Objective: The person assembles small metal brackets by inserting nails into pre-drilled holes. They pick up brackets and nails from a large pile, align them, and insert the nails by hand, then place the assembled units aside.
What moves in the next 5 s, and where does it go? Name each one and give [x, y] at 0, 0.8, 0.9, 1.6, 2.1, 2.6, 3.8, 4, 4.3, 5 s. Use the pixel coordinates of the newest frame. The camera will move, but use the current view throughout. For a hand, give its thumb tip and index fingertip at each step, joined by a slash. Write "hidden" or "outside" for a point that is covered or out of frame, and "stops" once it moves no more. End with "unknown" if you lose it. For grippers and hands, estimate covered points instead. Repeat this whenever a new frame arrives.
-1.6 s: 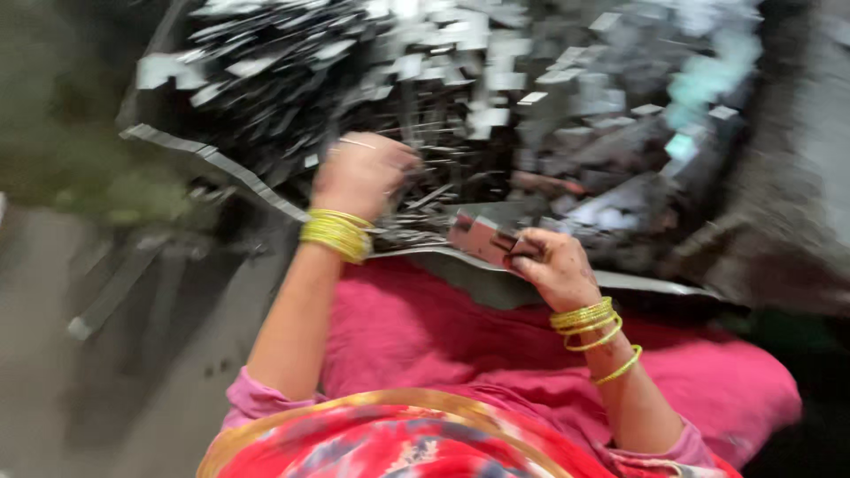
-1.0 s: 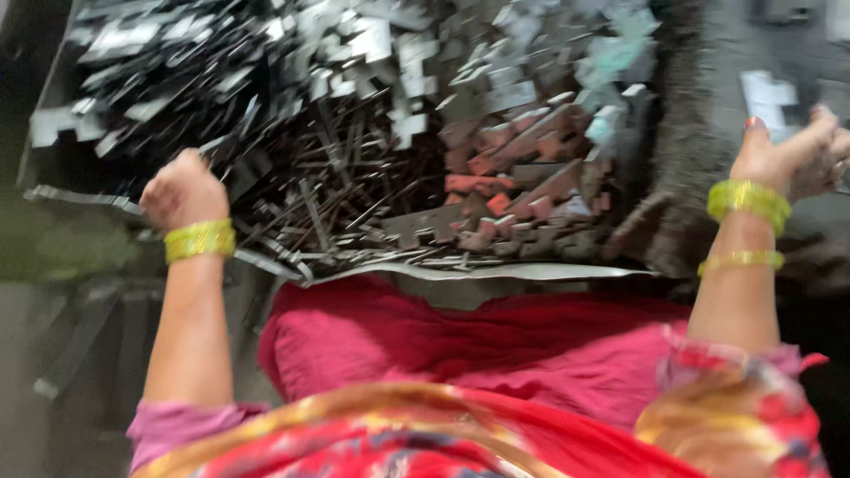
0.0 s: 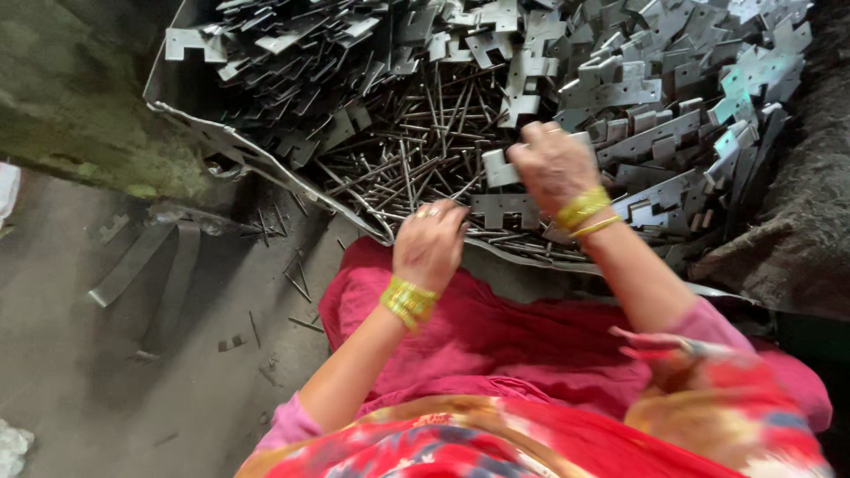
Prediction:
notched steel hinge leaf: [534, 159] [550, 239] [533, 238] [475, 226] [800, 191] hidden hidden hidden hidden hidden
notched steel hinge leaf: [505, 210] [474, 205] [497, 246] [475, 239] [787, 193] hidden hidden hidden hidden hidden
notched steel hinge leaf: hidden hidden hidden hidden hidden [411, 76] [477, 167] [469, 185] [711, 195] [617, 252]
left hand: [463, 226]/[462, 209] [475, 194]/[479, 184] [495, 212]/[501, 200] [453, 253]/[455, 246] [356, 142]/[331, 133] [403, 99]/[387, 99] [409, 217]/[405, 194] [412, 214]/[410, 195] [571, 198]/[561, 185] [515, 161]/[521, 149]
right hand: [527, 162]/[532, 165] [543, 216]/[533, 207] [537, 213]/[515, 207] [499, 211]/[514, 169] [793, 216]/[826, 213] [719, 187]/[750, 165] [479, 179]/[470, 170] [469, 188]/[463, 181] [697, 177]/[689, 167] [596, 231]/[584, 221]

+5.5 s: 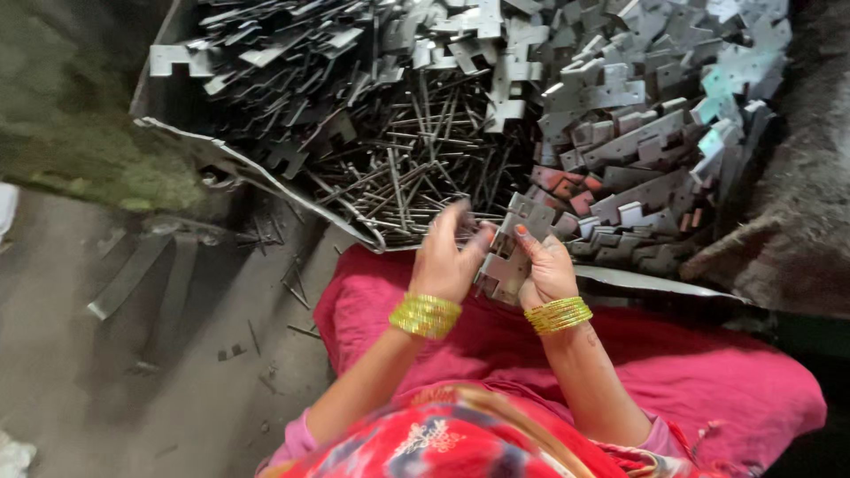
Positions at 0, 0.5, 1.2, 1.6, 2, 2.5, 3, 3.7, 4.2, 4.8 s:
notched steel hinge leaf: [521, 244] [503, 267] outside outside outside outside outside hidden hidden hidden
notched steel hinge leaf: [507, 255] [499, 279] outside outside outside outside outside hidden hidden hidden
notched steel hinge leaf: hidden hidden [436, 110] [580, 252] [538, 188] [521, 204] [722, 287] [502, 238] [454, 245] [804, 177]
notched steel hinge leaf: hidden hidden hidden hidden hidden hidden [598, 227] [498, 249] [451, 256] [790, 180]
left hand: [490, 236]/[476, 206] [471, 251]/[476, 246] [433, 110]/[430, 101] [550, 231]/[558, 227] [417, 213]/[416, 200] [457, 184]/[464, 174] [590, 221]/[592, 209] [478, 259]/[465, 238] [422, 219]/[429, 210] [305, 143]/[300, 157]
right hand: [521, 226]/[511, 216] [514, 285]/[512, 263] outside [609, 263]/[624, 212] [527, 188]/[527, 185] [514, 202]/[515, 204] [736, 256]/[714, 250] [497, 233]/[490, 220] [475, 264]/[473, 245] [778, 216]/[812, 213]

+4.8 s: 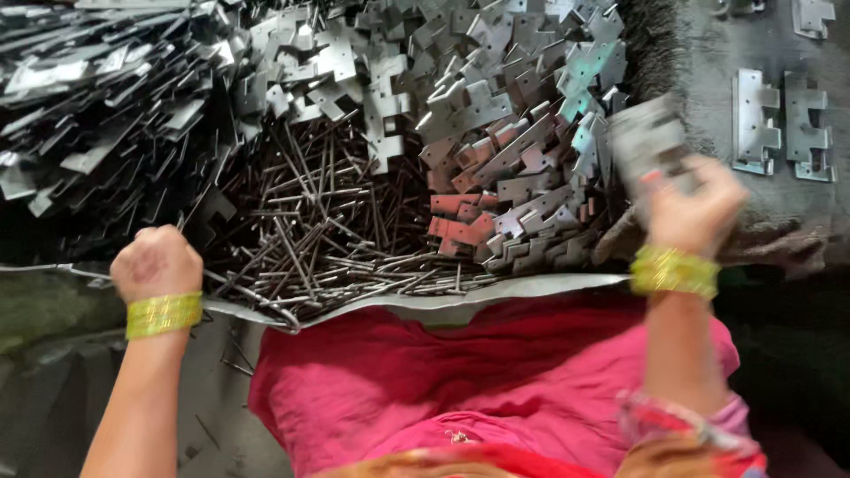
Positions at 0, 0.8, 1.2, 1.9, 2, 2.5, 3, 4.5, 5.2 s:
notched steel hinge leaf: hidden [380, 300] [369, 227] [557, 261] [501, 276] [469, 284] [420, 271] hidden hidden
notched steel hinge leaf: hidden hidden hidden [462, 232] [456, 228] [416, 197] [415, 282] hidden hidden
notched steel hinge leaf: hidden hidden hidden hidden hidden hidden hidden [380, 254] [403, 193]
left hand: [174, 235]/[172, 251] [348, 295]/[370, 298] [299, 307]/[319, 300] [446, 229]/[434, 226] [438, 230]/[430, 227] [385, 206]/[390, 204] [391, 314]/[379, 289] [355, 260]/[371, 249] [312, 276]/[316, 266]
right hand: [644, 185]/[669, 177] [393, 291]/[365, 268] [364, 228]/[370, 229] [568, 232]/[552, 227] [504, 256]/[492, 247] [476, 256]/[452, 251] [413, 260]/[407, 248] [505, 240]/[499, 186] [378, 201]/[393, 197]

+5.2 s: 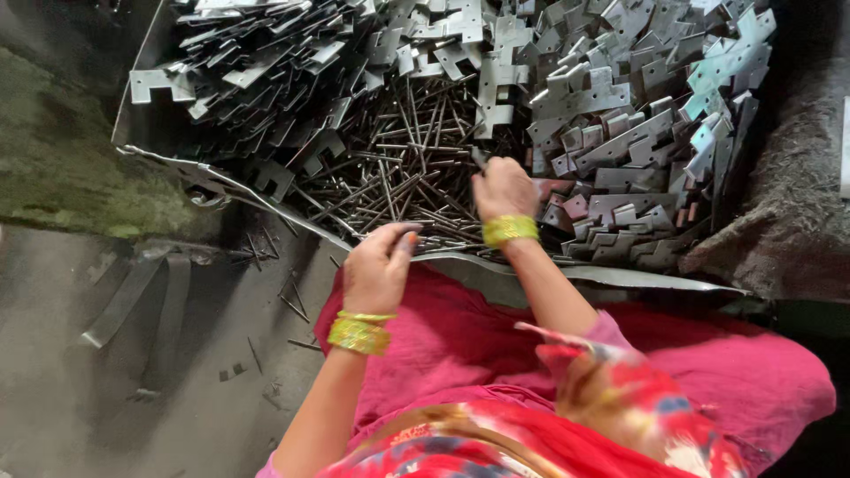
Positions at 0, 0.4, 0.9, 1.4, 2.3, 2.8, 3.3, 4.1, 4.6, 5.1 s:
notched steel hinge leaf: [502, 173] [659, 251] [541, 252] [503, 171] [525, 237] [449, 240] [671, 181] outside hidden hidden
notched steel hinge leaf: hidden [556, 195] [453, 205] [347, 247] [515, 246] [448, 251] [661, 184] outside hidden hidden
notched steel hinge leaf: hidden hidden hidden hidden hidden hidden hidden [474, 221] [510, 226] [455, 151]
left hand: [414, 235]/[416, 226] [537, 195]/[532, 180] [443, 196]/[439, 189] [333, 233]/[332, 226] [519, 207]/[511, 166] [423, 257]/[424, 239] [320, 129]/[324, 128] [456, 247]/[471, 213] [477, 305]/[511, 283] [391, 231]/[395, 213]
right hand: [475, 177]/[489, 175] [673, 221]/[662, 213] [533, 229]/[534, 215] [477, 178]/[492, 179] [545, 203]/[510, 197] [463, 242]/[461, 207] [673, 214]/[689, 204] outside [531, 209]/[493, 207] [438, 140]/[447, 155]

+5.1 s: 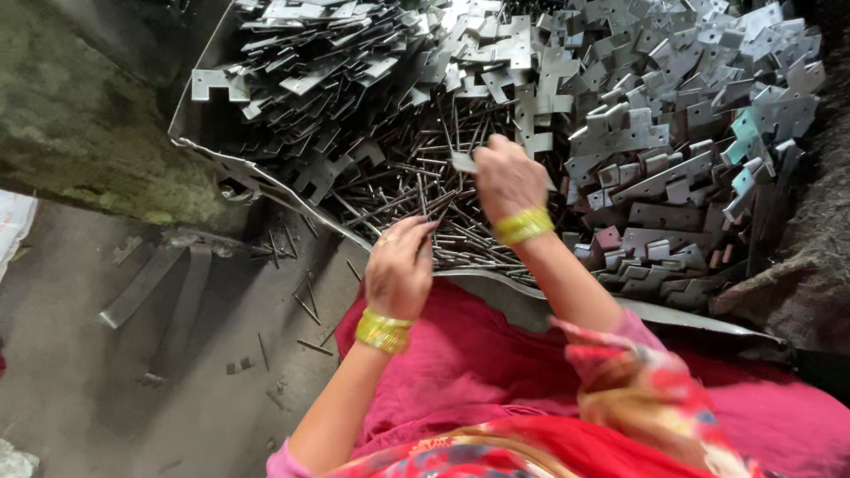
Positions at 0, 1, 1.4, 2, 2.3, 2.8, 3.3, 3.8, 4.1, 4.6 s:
notched steel hinge leaf: [499, 170] [547, 285] [525, 275] [504, 264] [694, 257] outside hidden hidden hidden hidden
notched steel hinge leaf: hidden [505, 264] [515, 282] [497, 273] [682, 260] outside hidden hidden hidden hidden
notched steel hinge leaf: hidden hidden hidden hidden hidden [459, 253] [510, 236] [523, 164] [819, 273] [565, 272]
left hand: [432, 241]/[437, 223] [518, 227]/[517, 220] [506, 258]/[493, 239] [409, 200]/[398, 201] [350, 166]/[344, 169] [436, 260]/[433, 246] [484, 282]/[481, 268] [445, 252]/[449, 245] [606, 155]/[622, 129] [526, 210]/[520, 193]
right hand: [484, 157]/[491, 172] [549, 258]/[536, 247] [524, 256]/[514, 245] [514, 290]/[512, 275] [696, 274]/[704, 265] outside [515, 201]/[492, 197] [502, 173]/[519, 171] [775, 245]/[789, 245] [578, 246]/[559, 240]

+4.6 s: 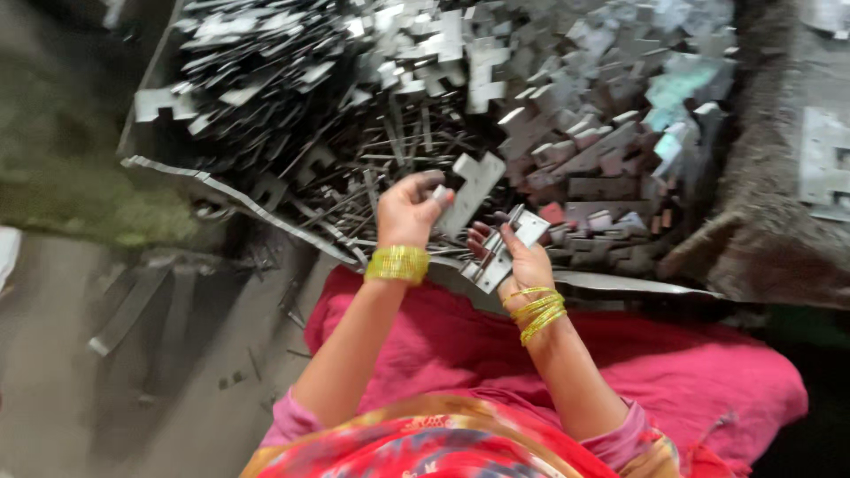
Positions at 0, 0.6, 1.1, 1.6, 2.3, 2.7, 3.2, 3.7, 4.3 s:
notched steel hinge leaf: [506, 250] [419, 242] [633, 168] hidden hidden hidden hidden hidden hidden
notched steel hinge leaf: [466, 194] [414, 256] [624, 172] hidden hidden [835, 95] stops
notched steel hinge leaf: hidden hidden hidden [425, 199] [467, 165] [602, 205] [528, 245] [465, 221] [653, 197]
notched steel hinge leaf: hidden hidden hidden hidden [468, 84] [478, 99] [471, 200] [462, 239] [638, 201]
left hand: [451, 193]/[446, 178] [394, 260]/[397, 245] [297, 140]/[297, 143] [392, 206]/[402, 209] [373, 240]/[383, 239] [502, 144]/[487, 132] [454, 204]/[452, 191] [449, 249]/[449, 243] [412, 99]/[418, 87]
right hand: [514, 222]/[498, 219] [431, 229]/[431, 202] [635, 192]/[653, 181] unknown

